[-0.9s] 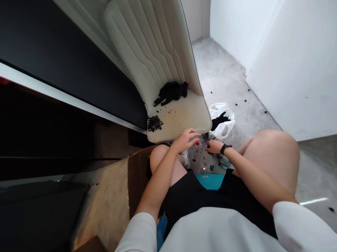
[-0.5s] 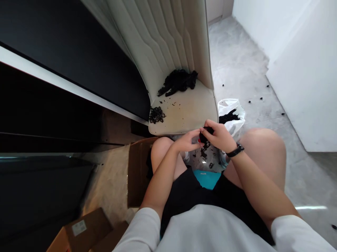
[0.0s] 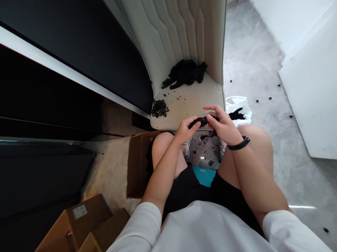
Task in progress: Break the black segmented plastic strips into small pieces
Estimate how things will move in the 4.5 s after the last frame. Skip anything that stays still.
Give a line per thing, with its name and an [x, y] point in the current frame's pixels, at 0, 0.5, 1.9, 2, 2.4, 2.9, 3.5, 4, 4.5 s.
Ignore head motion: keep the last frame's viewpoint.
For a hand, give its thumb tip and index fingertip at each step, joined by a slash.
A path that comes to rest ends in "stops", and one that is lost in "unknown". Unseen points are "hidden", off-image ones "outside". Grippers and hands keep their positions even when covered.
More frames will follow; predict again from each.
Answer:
black segmented plastic strip: [202, 122] [197, 126] [198, 128] [197, 128] [200, 124] [201, 128] [209, 134] [212, 134] [236, 132]
left hand: [202, 122]/[200, 125] [202, 128]/[197, 130] [194, 121]/[195, 127] [190, 119]/[195, 127] [189, 113]/[189, 116] [195, 119]/[193, 130] [200, 127]/[199, 120] [208, 139]/[206, 118] [209, 130]/[209, 122]
right hand: [205, 115]/[204, 110] [200, 115]/[202, 125] [197, 118]/[202, 128] [198, 117]/[201, 128] [199, 114]/[207, 126] [202, 116]/[204, 128] [199, 123]/[210, 135] [211, 135]/[219, 145] [234, 117]/[234, 132]

